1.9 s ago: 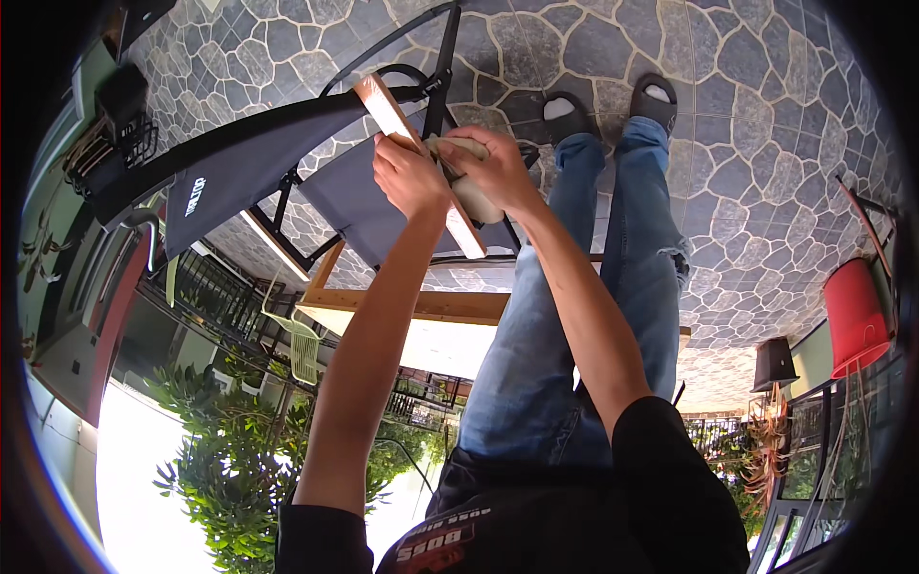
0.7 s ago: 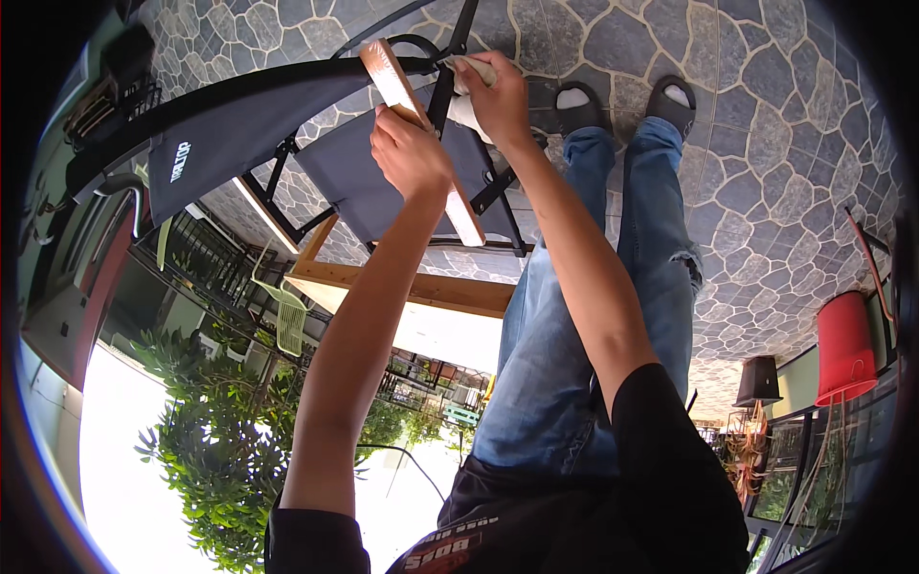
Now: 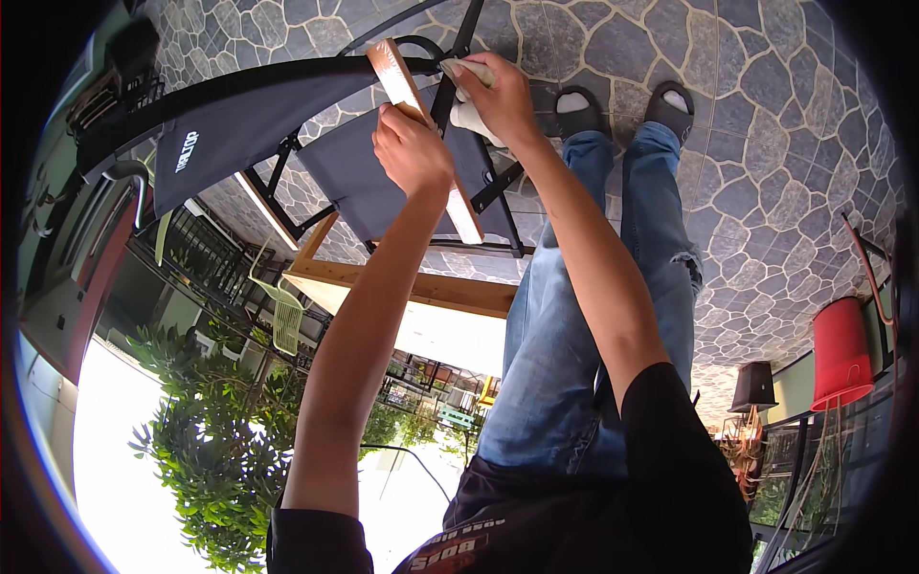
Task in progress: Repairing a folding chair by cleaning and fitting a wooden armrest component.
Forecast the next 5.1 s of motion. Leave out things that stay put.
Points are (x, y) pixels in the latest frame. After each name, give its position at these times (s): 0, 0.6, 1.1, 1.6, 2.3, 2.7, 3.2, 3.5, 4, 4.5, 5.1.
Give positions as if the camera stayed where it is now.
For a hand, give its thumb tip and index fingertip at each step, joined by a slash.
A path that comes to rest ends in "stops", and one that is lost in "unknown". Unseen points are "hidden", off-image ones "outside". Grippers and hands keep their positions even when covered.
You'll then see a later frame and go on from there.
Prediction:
beige cleaning cloth: (470, 103) (496, 72) (493, 225) (497, 197) (506, 192) (481, 240) (528, 183) (524, 204) (540, 179) (503, 233) (640, 233)
left hand: (389, 110)/(409, 115) (431, 83)/(440, 89) (385, 107)/(398, 109) (386, 106)/(398, 107) (393, 106)/(409, 111) (388, 113)/(400, 119) (402, 104)/(417, 107) (405, 102)/(424, 108) (415, 92)/(443, 104) (400, 110)/(417, 119) (411, 98)/(415, 107)
right hand: (456, 70)/(461, 59) (459, 63)/(467, 46) (476, 195)/(478, 186) (504, 164)/(510, 167) (516, 158)/(525, 163) (476, 189)/(482, 191) (533, 142)/(540, 150) (510, 159)/(516, 161) (520, 150)/(531, 148) (479, 186)/(485, 187) (616, 181)/(621, 186)

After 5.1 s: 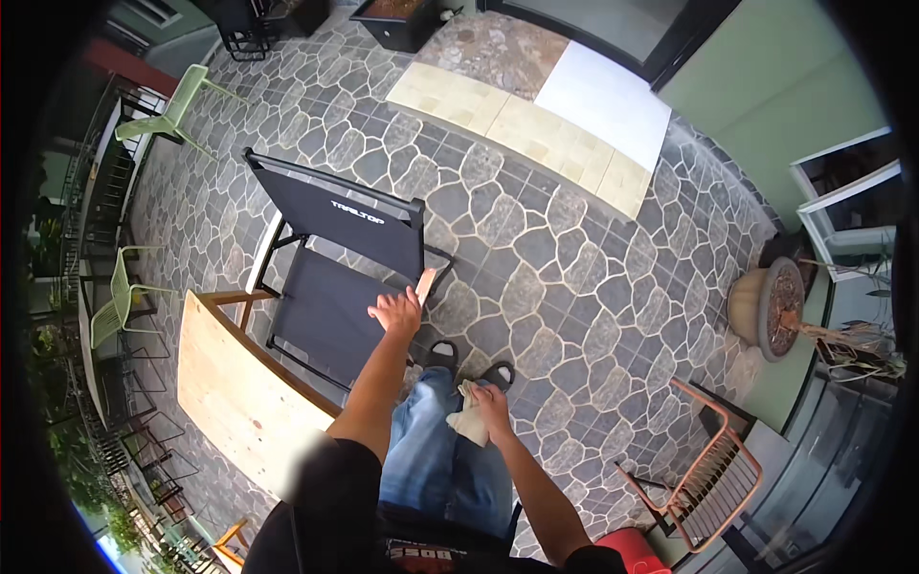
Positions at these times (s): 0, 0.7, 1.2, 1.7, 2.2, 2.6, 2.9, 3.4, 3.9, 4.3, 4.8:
beige cleaning cloth: (470, 416) (571, 389) (530, 305) (443, 128) outside outside outside (182, 27) (136, 92) (105, 161) (117, 229)
left hand: (404, 295)/(394, 299) (323, 384)/(333, 371) (524, 239)/(533, 230) (295, 145)/(306, 149) outside outside/(237, 11) outside/(198, 7) (181, 31)/(174, 31) (140, 92)/(134, 105) (104, 158)/(103, 182) (115, 227)/(126, 242)
right hand: (470, 386)/(468, 392) (595, 355)/(588, 355) (539, 225)/(533, 230) (432, 74)/(429, 84) outside outside outside (189, 21)/(183, 25) (134, 82)/(130, 85) (101, 156)/(96, 162) (106, 260)/(123, 254)

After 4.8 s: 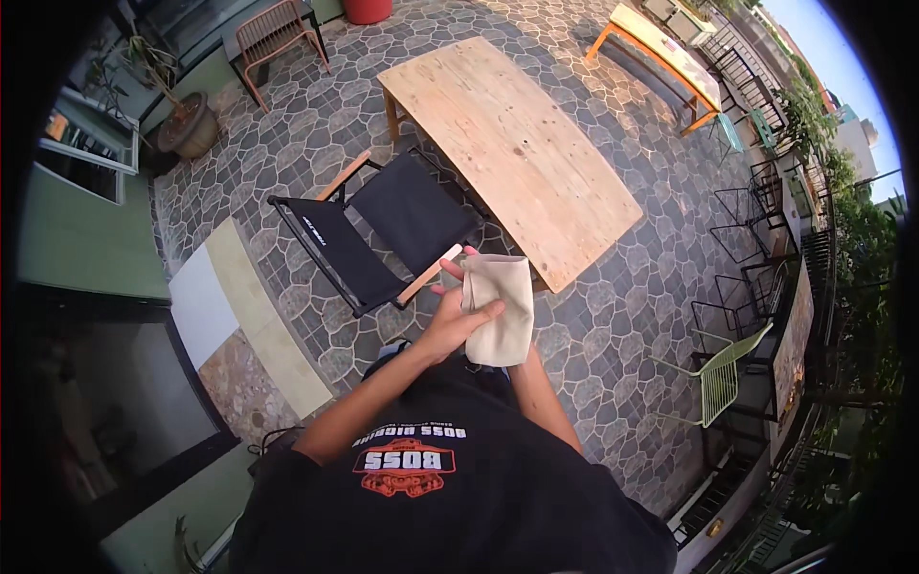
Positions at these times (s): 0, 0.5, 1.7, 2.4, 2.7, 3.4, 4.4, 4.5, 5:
beige cleaning cloth: (498, 307) (453, 320) (414, 302) (454, 253) (410, 301) (410, 303) (412, 298) (414, 293) (432, 275)
left hand: (497, 307)/(497, 292) (447, 328)/(427, 317) (335, 275)/(336, 276) stops
right hand: (516, 269)/(468, 255) (466, 296)/(438, 303) (415, 320)/(411, 296) (452, 276)/(447, 253) (416, 320)/(405, 296) (417, 318)/(409, 295) (418, 315)/(407, 294) (431, 304)/(418, 283) (433, 295)/(425, 273)

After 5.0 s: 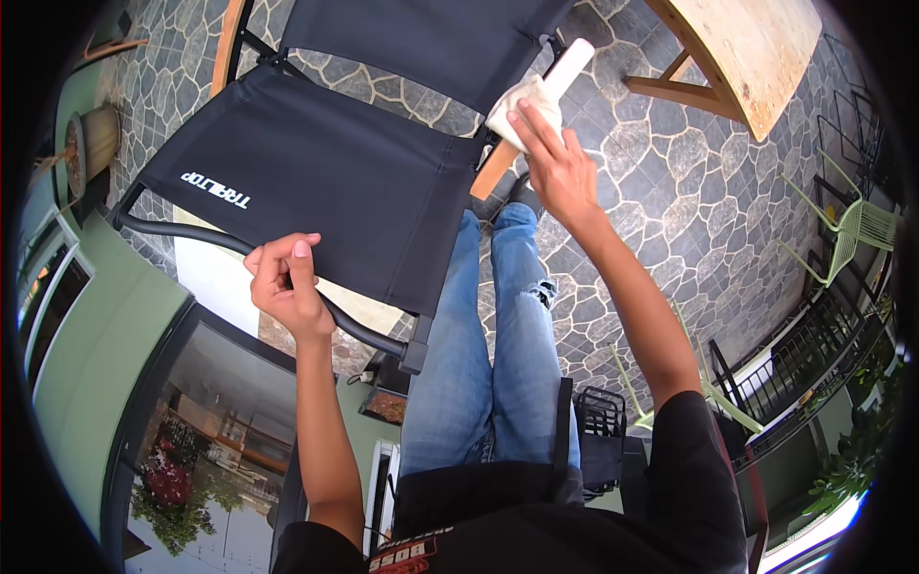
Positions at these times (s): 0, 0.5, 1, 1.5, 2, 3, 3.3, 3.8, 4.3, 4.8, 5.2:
beige cleaning cloth: (523, 112) (564, 75) (496, 188) (591, 38) (504, 179) (564, 77) (522, 132) (567, 59) (598, 88) (454, 220) (499, 213)
left hand: (298, 240)/(308, 239) (298, 241)/(308, 239) (296, 240)/(307, 239) (293, 241)/(305, 240) (295, 243)/(306, 243) (332, 252)/(340, 249) (336, 254)/(344, 251) (328, 257)/(340, 255) (315, 257)/(330, 257) (289, 250)/(308, 252) (287, 246)/(307, 247)
right hand: (536, 152)/(508, 116) (582, 116)/(543, 81) (511, 217)/(481, 189) (602, 71)/(579, 32) (534, 199)/(495, 174) (570, 109)/(550, 89) (536, 158)/(522, 137) (586, 62)/(583, 54) (599, 83)/(579, 83) (451, 221)/(446, 217) (496, 207)/(488, 200)

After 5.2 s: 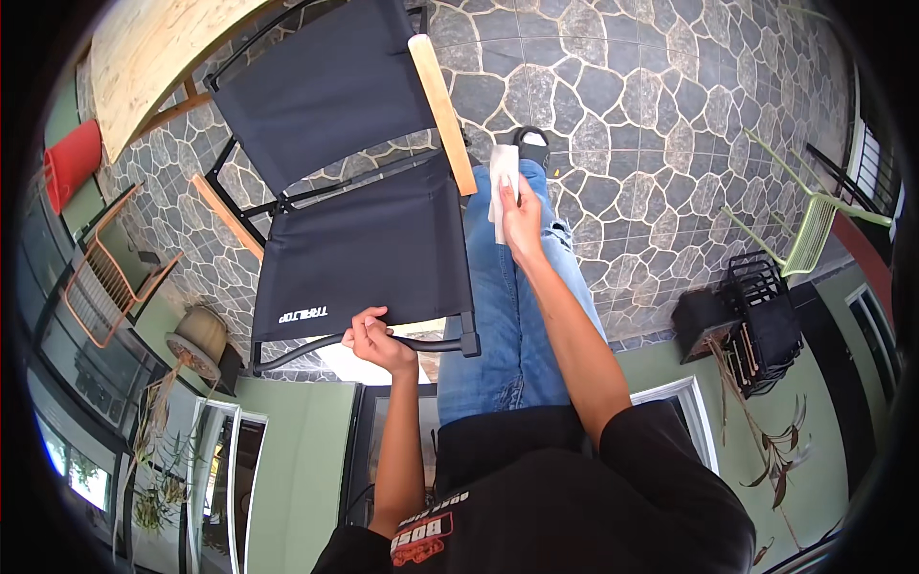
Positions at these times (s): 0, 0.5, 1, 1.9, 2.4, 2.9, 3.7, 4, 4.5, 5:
beige cleaning cloth: (504, 181) (472, 106) (473, 133) (491, 179) (455, 29) (497, 179) (501, 191) (464, 91) (485, 167) (439, 70)
left hand: (368, 316)/(382, 308) (373, 322)/(386, 307) (373, 323)/(388, 306) (378, 327)/(393, 306) stops
right hand: (496, 180)/(490, 177) (463, 110)/(467, 110) (463, 136)/(465, 130) (482, 175)/(481, 175) (445, 40)/(452, 45) (489, 174)/(489, 174) (499, 193)/(500, 189) (464, 106)/(461, 82) (484, 188)/(466, 161) (433, 83)/(413, 68)

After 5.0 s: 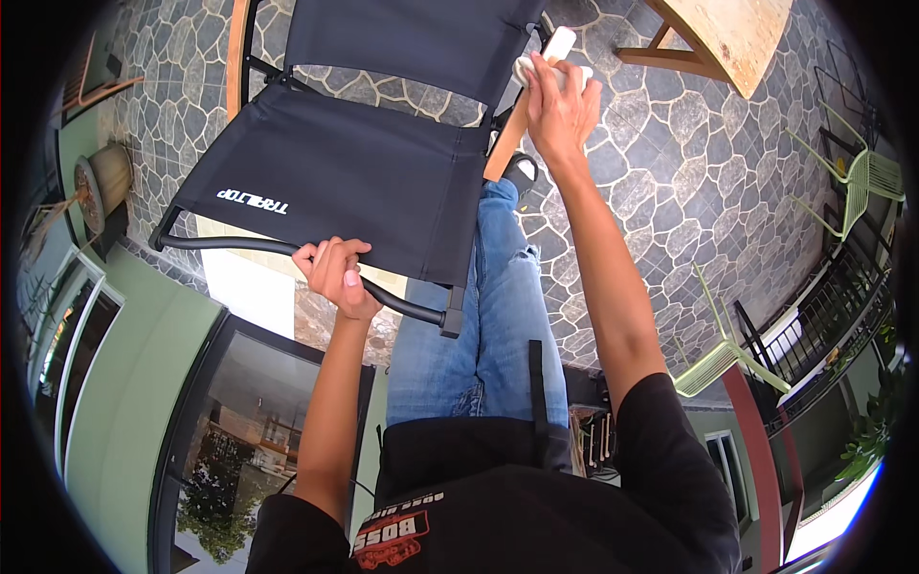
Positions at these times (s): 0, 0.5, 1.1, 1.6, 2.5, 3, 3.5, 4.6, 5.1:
beige cleaning cloth: (549, 72) (515, 118) (516, 116) (516, 115) (545, 64) (543, 63) (556, 45) (519, 120) (543, 74)
left hand: (353, 265)/(363, 244) (350, 260)/(359, 242) (360, 248)/(366, 239) (500, 520)/(517, 512) (492, 511)/(484, 490) (488, 482)/(502, 482) (491, 459)/(503, 461) (468, 471)/(487, 466) (432, 503)/(435, 497)
right hand: (533, 77)/(533, 53) (497, 135)/(491, 111) (522, 96)/(515, 68) (508, 145)/(490, 111) (536, 81)/(530, 53) (534, 85)/(527, 54) (551, 71)/(544, 37) (514, 140)/(512, 106) (542, 97)/(539, 62)

